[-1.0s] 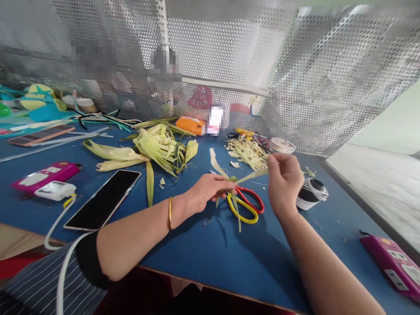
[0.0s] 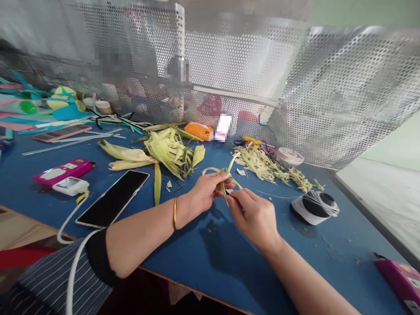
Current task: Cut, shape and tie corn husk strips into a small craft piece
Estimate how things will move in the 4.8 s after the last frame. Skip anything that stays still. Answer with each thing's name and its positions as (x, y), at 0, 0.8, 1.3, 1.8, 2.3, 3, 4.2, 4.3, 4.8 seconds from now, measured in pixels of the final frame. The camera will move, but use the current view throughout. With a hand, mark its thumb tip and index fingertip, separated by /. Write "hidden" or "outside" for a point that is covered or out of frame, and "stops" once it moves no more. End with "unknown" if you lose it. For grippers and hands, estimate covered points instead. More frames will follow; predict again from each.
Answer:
knotted corn husk strips: (225, 174) (230, 173) (231, 174) (232, 176) (231, 177) (241, 191) (243, 201) (243, 202) (242, 198)
left hand: (230, 173)/(230, 176) (234, 177)/(236, 177) (235, 179)/(237, 179) (237, 180)/(238, 179) (235, 179)/(235, 179) (247, 194)/(241, 200) (247, 203)/(240, 212) (246, 204)/(240, 213) (245, 195)/(244, 204)
right hand: (231, 198)/(230, 202) (223, 203)/(225, 215) (217, 211)/(224, 223) (240, 184)/(240, 187) (239, 189)/(240, 200) (242, 182)/(246, 192) (235, 189)/(241, 196) (237, 187)/(244, 195) (247, 180)/(246, 184)

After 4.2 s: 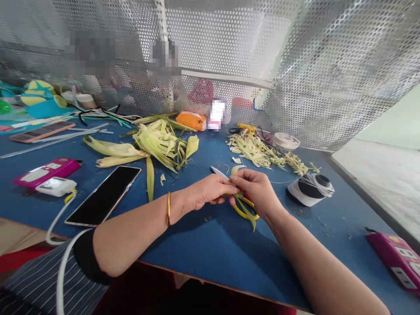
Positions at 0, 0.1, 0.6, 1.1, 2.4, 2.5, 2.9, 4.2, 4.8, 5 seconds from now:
knotted corn husk strips: (237, 189) (237, 190) (236, 186) (230, 167) (225, 168) (226, 168) (226, 168) (233, 182) (236, 192) (236, 191)
left hand: (241, 191)/(235, 200) (241, 192)/(235, 201) (239, 183)/(238, 192) (233, 172)/(236, 172) (230, 169)/(228, 175) (230, 169)/(228, 174) (228, 170)/(226, 173) (239, 181)/(234, 190) (241, 193)/(240, 202) (240, 193)/(240, 202)
right hand: (228, 177)/(235, 185) (231, 175)/(238, 183) (241, 168)/(240, 172) (223, 181)/(230, 194) (231, 178)/(237, 194) (230, 179)/(238, 195) (230, 180)/(235, 194) (241, 164)/(244, 181) (230, 176)/(235, 183) (233, 174)/(235, 181)

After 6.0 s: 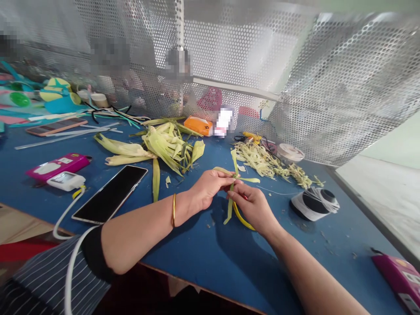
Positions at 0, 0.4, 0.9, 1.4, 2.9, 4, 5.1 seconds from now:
knotted corn husk strips: (236, 176) (232, 176) (230, 171) (246, 167) (233, 186) (229, 181) (230, 180)
left hand: (237, 181)/(238, 179) (239, 178)/(236, 180) (231, 170)/(234, 173) (235, 170)/(234, 179) (245, 185)/(239, 191) (231, 175)/(233, 182) (241, 185)/(239, 184)
right hand: (228, 191)/(237, 205) (238, 182)/(238, 181) (247, 179)/(243, 176) (243, 179)/(241, 187) (245, 179)/(244, 180) (238, 186)/(236, 191) (234, 190)/(229, 193)

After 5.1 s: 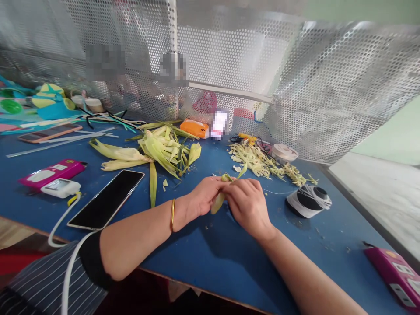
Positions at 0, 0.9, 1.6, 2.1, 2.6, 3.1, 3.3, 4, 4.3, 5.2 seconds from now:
knotted corn husk strips: (226, 181) (225, 173) (231, 176) (227, 179) (235, 189) (227, 181) (223, 178) (221, 177) (225, 176) (230, 181)
left hand: (237, 186)/(236, 185) (227, 176)/(228, 174) (226, 178)/(228, 177) (233, 183)/(233, 181) (246, 197)/(242, 201) (237, 186)/(235, 190) (235, 178)/(229, 183) (228, 177)/(227, 181) (233, 180)/(231, 184) (229, 187)/(230, 189)
right hand: (230, 190)/(225, 194) (230, 187)/(233, 186) (240, 180)/(237, 181) (238, 184)/(232, 187) (244, 180)/(245, 188) (243, 178)/(242, 183) (242, 182)/(238, 185) (223, 187)/(225, 197) (244, 175)/(241, 175) (236, 185)/(236, 191)

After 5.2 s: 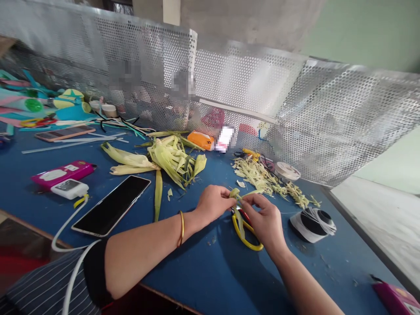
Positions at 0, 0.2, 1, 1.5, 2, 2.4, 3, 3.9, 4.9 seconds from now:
knotted corn husk strips: (236, 196) (237, 202) (245, 218) (245, 217) (241, 210) (238, 205) (229, 191) (233, 197) (231, 197)
left hand: (235, 202)/(235, 204) (236, 205)/(234, 210) (242, 222)/(243, 230) (252, 225)/(247, 230) (251, 217)/(246, 220) (247, 211)/(241, 216) (237, 193)/(234, 198) (239, 193)/(235, 200) (241, 196)/(237, 198)
right hand: (242, 200)/(242, 207) (241, 200)/(243, 197) (256, 190)/(256, 198) (250, 190)/(251, 197) (258, 189)/(258, 189) (245, 194)/(248, 204) (232, 209)/(233, 214) (224, 206)/(225, 219) (221, 211)/(220, 224)

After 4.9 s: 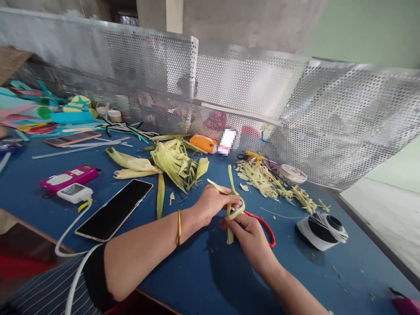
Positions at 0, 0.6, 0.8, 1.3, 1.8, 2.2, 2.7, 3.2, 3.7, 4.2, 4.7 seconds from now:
knotted corn husk strips: (234, 201) (237, 200) (237, 200) (237, 200) (238, 197) (247, 207) (244, 215) (245, 219) (248, 224) (242, 209) (239, 195)
left hand: (244, 200)/(240, 202) (245, 212)/(246, 208) (248, 208)/(245, 210) (247, 203)/(240, 209) (243, 199)/(241, 204) (253, 206)/(246, 215) (256, 219)/(246, 225) (259, 212)/(250, 228) (257, 229)/(254, 240) (252, 206)/(249, 216) (248, 201)/(248, 202)
right hand: (223, 216)/(223, 229) (245, 200)/(245, 206) (244, 201)/(244, 207) (249, 202)/(250, 207) (269, 189)/(269, 191) (251, 197)/(248, 202) (246, 199)/(248, 210) (257, 195)/(257, 202) (243, 204)/(247, 213) (256, 197)/(252, 200) (235, 209)/(240, 223)

